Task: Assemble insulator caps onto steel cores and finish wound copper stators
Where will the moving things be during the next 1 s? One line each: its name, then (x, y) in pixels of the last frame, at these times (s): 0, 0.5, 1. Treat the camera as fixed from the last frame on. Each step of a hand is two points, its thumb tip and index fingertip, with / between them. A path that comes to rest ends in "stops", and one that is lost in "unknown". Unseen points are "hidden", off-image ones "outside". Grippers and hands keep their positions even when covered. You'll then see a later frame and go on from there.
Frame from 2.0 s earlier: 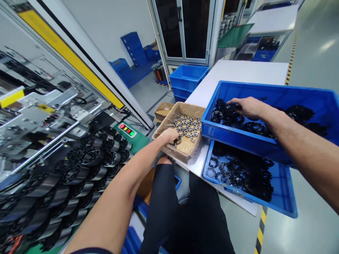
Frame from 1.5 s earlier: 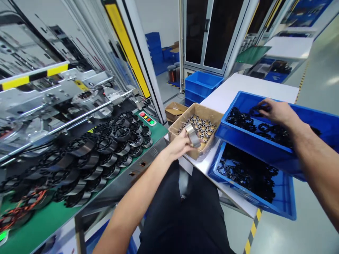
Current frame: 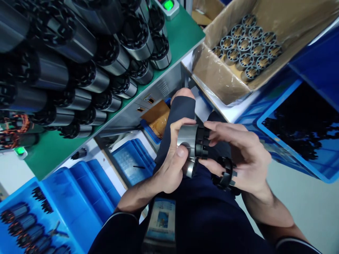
black insulator cap: (202, 141) (197, 143) (194, 148)
black insulator cap: (225, 174) (221, 175) (219, 178)
right hand: (200, 159)/(217, 127) (196, 165)/(210, 136) (192, 169)/(200, 142)

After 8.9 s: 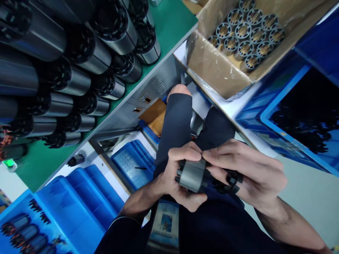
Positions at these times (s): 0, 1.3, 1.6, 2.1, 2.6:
black insulator cap: (207, 176) (189, 129) (189, 128) (181, 133) (187, 133)
black insulator cap: (231, 181) (201, 156) (201, 155) (196, 160) (195, 160)
right hand: (207, 168)/(202, 159) (200, 170)/(201, 158) (199, 171)/(204, 164) (197, 173)/(198, 158) (201, 171)/(199, 161)

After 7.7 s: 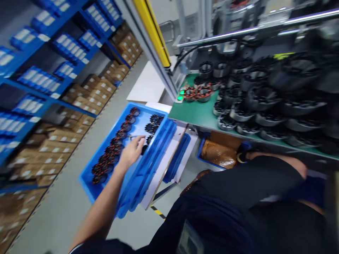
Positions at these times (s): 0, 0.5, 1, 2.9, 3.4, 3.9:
left hand: (146, 135)/(146, 137) (292, 187)/(322, 189) outside outside outside outside

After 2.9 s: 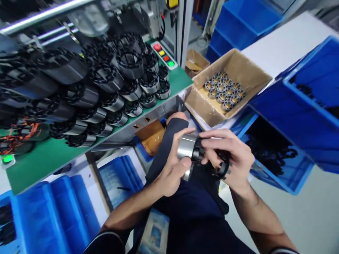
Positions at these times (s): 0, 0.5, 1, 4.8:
pair of steel stator cores: (186, 152) (168, 154) (172, 155) (185, 162)
black insulator cap: (199, 150) (179, 152) (182, 155) hidden
black insulator cap: (222, 164) (196, 175) (198, 178) hidden
left hand: (187, 156)/(191, 130) (171, 164)/(170, 132) (175, 168)/(175, 138) (181, 145)/(188, 152)
right hand: (205, 149)/(203, 145) (176, 172)/(181, 142) (177, 174)/(182, 144) (259, 135)/(267, 131)

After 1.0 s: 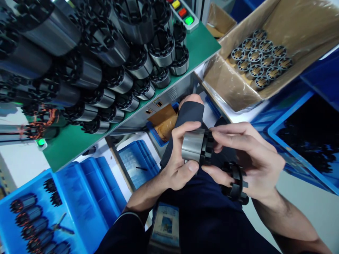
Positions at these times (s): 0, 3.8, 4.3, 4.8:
pair of steel stator cores: (193, 147) (204, 152) hidden hidden
black insulator cap: hidden hidden (225, 149) (214, 144)
black insulator cap: hidden hidden (242, 158) (234, 157)
left hand: (199, 164)/(196, 125) (200, 133)/(208, 141) unknown
right hand: (200, 169)/(213, 134) (307, 122)/(320, 116) (212, 170)/(227, 138) (209, 164)/(218, 136)

